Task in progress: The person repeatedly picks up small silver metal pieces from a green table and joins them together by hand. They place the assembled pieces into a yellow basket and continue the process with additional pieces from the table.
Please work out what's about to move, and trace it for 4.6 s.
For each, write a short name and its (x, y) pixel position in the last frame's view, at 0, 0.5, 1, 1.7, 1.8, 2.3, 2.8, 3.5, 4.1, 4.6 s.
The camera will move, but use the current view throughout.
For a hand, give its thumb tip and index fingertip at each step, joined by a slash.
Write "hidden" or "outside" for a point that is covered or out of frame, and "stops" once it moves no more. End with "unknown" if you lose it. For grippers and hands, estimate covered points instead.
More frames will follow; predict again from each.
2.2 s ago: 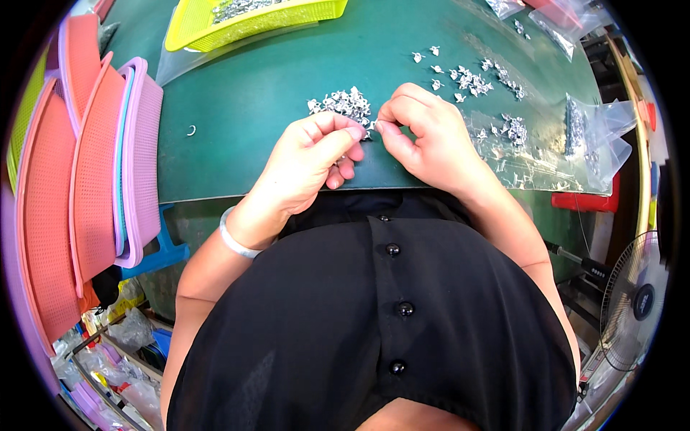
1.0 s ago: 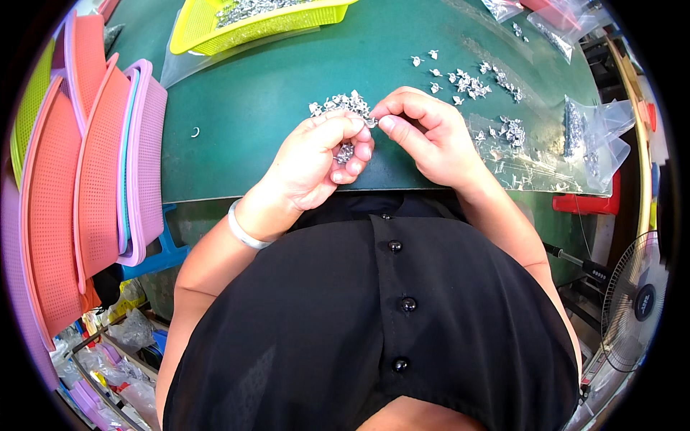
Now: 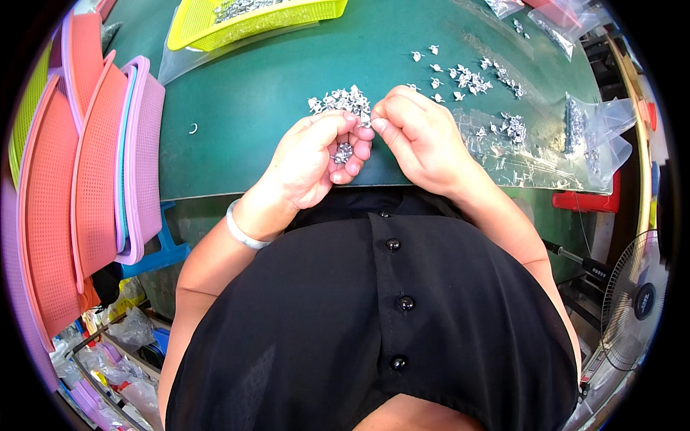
bunch of small silver metal pieces: (343, 153) (338, 154) (329, 151) (325, 149) (331, 150) (340, 146) (342, 150) (321, 142) (293, 134) hidden
small silver metal piece: (364, 121) (358, 129) (346, 123) hidden hidden hidden hidden hidden hidden hidden
small silver metal piece: hidden hidden hidden (372, 128) (367, 131) (365, 127) (366, 121) (339, 111) hidden hidden
left hand: (349, 116)/(365, 133) (342, 112)/(362, 130) (336, 113)/(350, 128) (338, 121)/(346, 123) (346, 118)/(354, 123) (355, 112)/(360, 120) (354, 113)/(362, 125) (327, 107)/(338, 121) (305, 99)/(307, 103) (319, 91)/(317, 88)
right hand: (379, 124)/(383, 120) (374, 134)/(376, 126) (374, 125)/(374, 116) (380, 135)/(382, 124) (378, 136)/(381, 124) (380, 131)/(382, 123) (382, 124)/(387, 121) (376, 129)/(381, 121) (372, 138)/(370, 127) (381, 123)/(385, 117)

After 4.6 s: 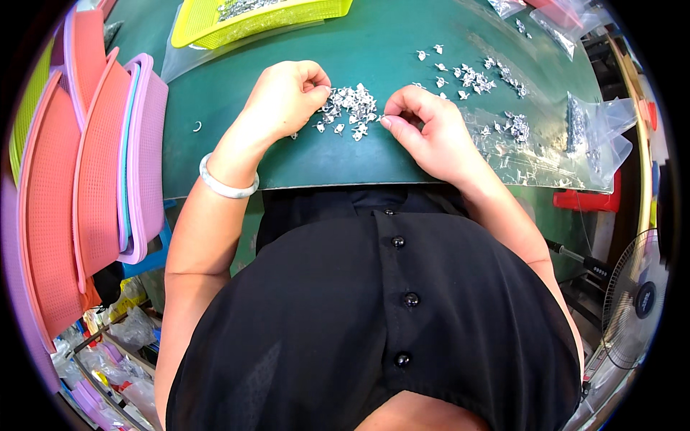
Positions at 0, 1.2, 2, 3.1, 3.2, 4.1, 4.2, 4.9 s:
bunch of small silver metal pieces: hidden (351, 139) (352, 144) (335, 139) (335, 139) hidden hidden (345, 138)
left hand: (324, 88)/(323, 86) (373, 111)/(372, 117) (372, 114)/(373, 129) (351, 109)/(357, 114) (350, 109)/(356, 114) (362, 105)/(365, 110) (364, 105)/(367, 112) (359, 100)/(365, 113)
right hand: (388, 121)/(392, 115) (393, 111)/(387, 116) (393, 117)/(394, 130) (383, 105)/(382, 102) (384, 105)/(382, 102) (385, 104)/(381, 100) (386, 104)/(382, 101) (381, 100)/(377, 110)

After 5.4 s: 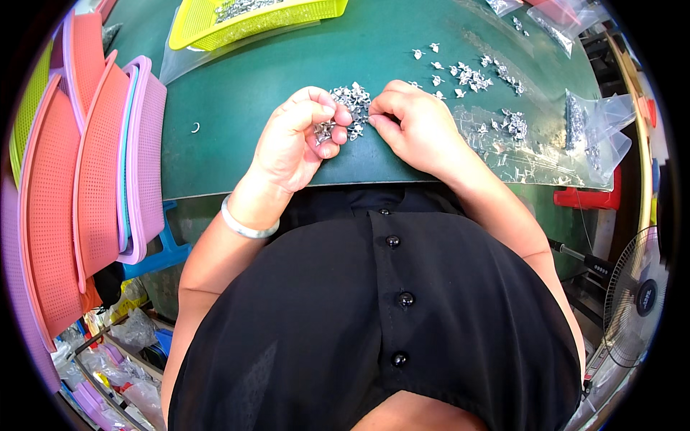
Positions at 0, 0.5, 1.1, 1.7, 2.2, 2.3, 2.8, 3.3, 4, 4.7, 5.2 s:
bunch of small silver metal pieces: (323, 131) (341, 142) hidden hidden (325, 128) (324, 125) (331, 136) (326, 135) (326, 122) (325, 124) (316, 86)
small silver metal piece: hidden (371, 117) (366, 109) (366, 111) (335, 106) hidden hidden hidden hidden hidden hidden
left hand: (327, 100)/(329, 109) (363, 111)/(366, 118) (357, 102)/(358, 111) (353, 107)/(359, 111) (325, 104)/(338, 104) (319, 103)/(335, 101) (344, 105)/(351, 105) (339, 108)/(348, 107) (358, 114)/(358, 121) (362, 117)/(362, 117) (308, 55)/(322, 62)
right hand: (376, 117)/(377, 113) (379, 112)/(377, 114) (375, 113)/(372, 124) (379, 114)/(381, 107) (386, 97)/(386, 90) (383, 102)/(384, 95) (381, 106)/(382, 101) (375, 121)/(378, 115) (378, 117)/(383, 108) (382, 116)/(384, 110) (381, 114)/(382, 102)

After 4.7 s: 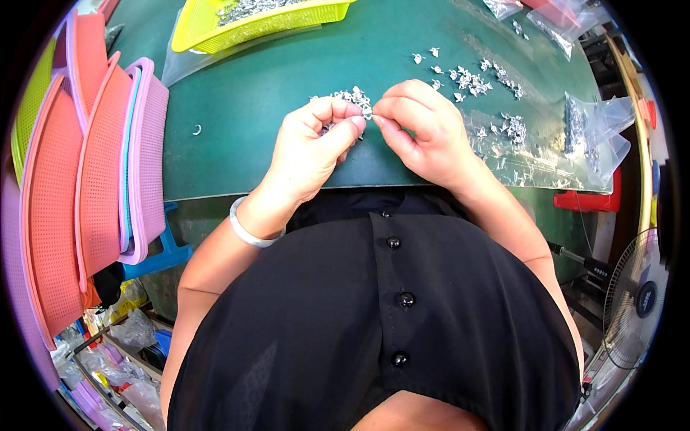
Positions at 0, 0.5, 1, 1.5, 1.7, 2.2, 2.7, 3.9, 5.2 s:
bunch of small silver metal pieces: (326, 128) (317, 90) hidden hidden hidden hidden hidden hidden hidden
small silver metal piece: hidden hidden hidden (369, 108) (367, 107) (368, 106) (373, 112) (410, 86) hidden
left hand: (362, 121)/(362, 121) (309, 60)/(322, 67) outside (338, 106)/(343, 99) (351, 114)/(353, 106) (354, 108)/(353, 112) (359, 109)/(358, 120) (328, 108)/(325, 112) (360, 111)/(360, 108)
right hand: (381, 120)/(383, 115) (381, 118)/(382, 106) (380, 110)/(368, 96) (379, 107)/(375, 101) (381, 102)/(378, 99) (381, 102)/(381, 103) (386, 109)/(386, 109) (415, 98)/(419, 93) (379, 104)/(379, 110)

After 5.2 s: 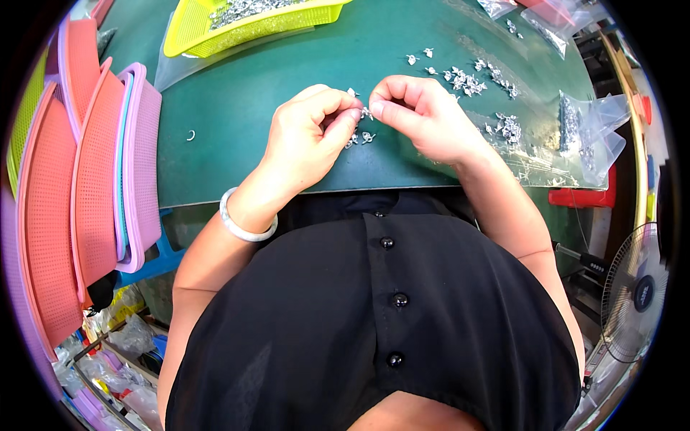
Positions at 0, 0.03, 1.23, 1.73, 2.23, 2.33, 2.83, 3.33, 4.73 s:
small silver metal piece: hidden hidden (368, 136) (367, 133) (366, 138) (366, 139) (319, 140) hidden hidden
left hand: (355, 114)/(355, 111) (355, 113)/(355, 111) (344, 112)/(356, 106) (341, 131)/(348, 137) (355, 136)/(359, 135) (355, 137)/(359, 136) (317, 131)/(327, 125) (337, 124)/(346, 128) (350, 126)/(355, 136)
right hand: (374, 107)/(374, 113) (374, 106)/(373, 114) (372, 119)/(372, 116) (381, 137)/(380, 130) (381, 138)/(383, 134) (380, 138)/(381, 135) (377, 117)/(374, 110) (370, 118)/(370, 114) (373, 129)/(371, 123)

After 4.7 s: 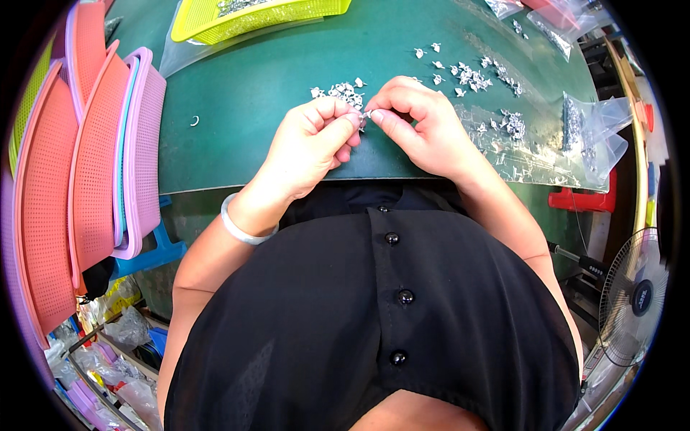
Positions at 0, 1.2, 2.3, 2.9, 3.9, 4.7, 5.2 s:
left hand: (357, 114)/(361, 125) (324, 105)/(327, 105) (322, 110)/(326, 113) (339, 119)/(337, 118) (352, 130)/(348, 126) (355, 130)/(349, 115) (359, 129)/(351, 115)
right hand: (380, 119)/(378, 112) (372, 96)/(370, 91) (367, 115)/(364, 110) (377, 117)/(369, 112) (368, 127)/(366, 125) (373, 124)/(368, 120) (371, 122)/(369, 119)

